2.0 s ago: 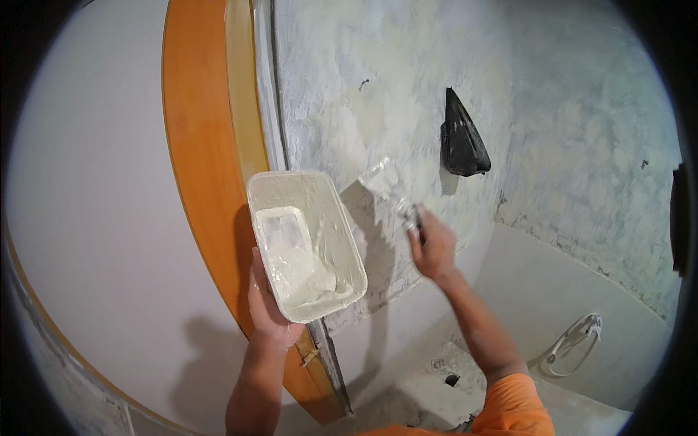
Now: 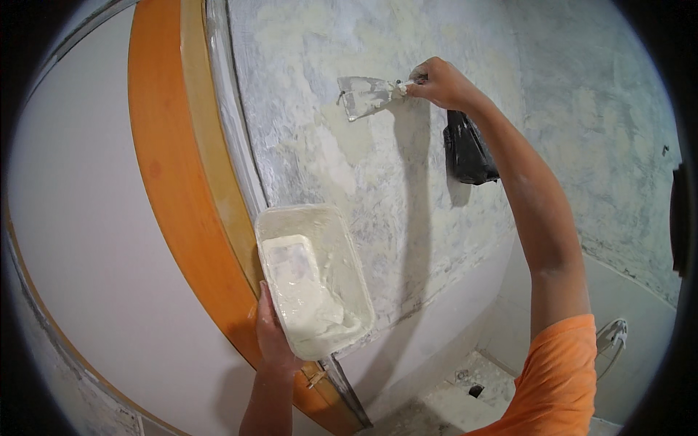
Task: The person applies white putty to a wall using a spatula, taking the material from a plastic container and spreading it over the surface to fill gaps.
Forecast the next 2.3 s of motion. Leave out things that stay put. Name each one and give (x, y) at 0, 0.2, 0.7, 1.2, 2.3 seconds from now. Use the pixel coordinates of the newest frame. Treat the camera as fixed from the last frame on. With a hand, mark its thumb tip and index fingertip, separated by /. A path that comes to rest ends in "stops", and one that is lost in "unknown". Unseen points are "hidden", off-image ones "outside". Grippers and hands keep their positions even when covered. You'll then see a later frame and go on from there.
plastic container of white putty: (313, 280) (308, 280) (308, 282) (293, 285) (314, 272)
metal putty spatula: (377, 94) (420, 88) (379, 103) (430, 101) (329, 57)
left hand: (263, 289)/(294, 270) (256, 289)/(285, 271) (254, 294)/(284, 271) (240, 299)/(269, 277) (256, 280)/(298, 256)
right hand: (410, 92)/(419, 86) (443, 87)/(454, 85) (416, 98)/(428, 96) (455, 102)/(471, 101) (336, 30)/(329, 17)

